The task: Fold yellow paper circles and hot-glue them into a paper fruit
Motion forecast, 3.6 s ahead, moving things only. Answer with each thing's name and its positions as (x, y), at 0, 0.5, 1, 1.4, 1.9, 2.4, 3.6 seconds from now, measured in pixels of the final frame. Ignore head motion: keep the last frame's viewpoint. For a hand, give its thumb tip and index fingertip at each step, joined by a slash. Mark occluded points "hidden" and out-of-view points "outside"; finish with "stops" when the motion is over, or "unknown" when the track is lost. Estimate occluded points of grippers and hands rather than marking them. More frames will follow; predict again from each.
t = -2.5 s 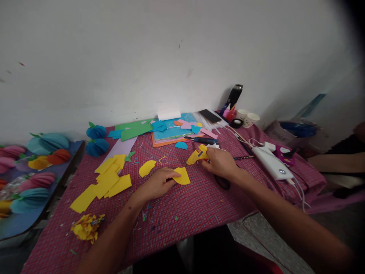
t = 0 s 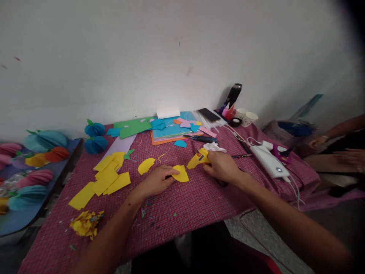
yellow hot glue gun: (198, 158) (200, 160) (200, 160) (201, 163) (202, 165) (202, 166) (226, 159)
right hand: (205, 164)/(208, 161) (206, 165)/(209, 162) (206, 166)/(209, 163) (209, 169)/(210, 166) (209, 171)/(211, 167) (210, 171)/(212, 167) (226, 167)/(231, 169)

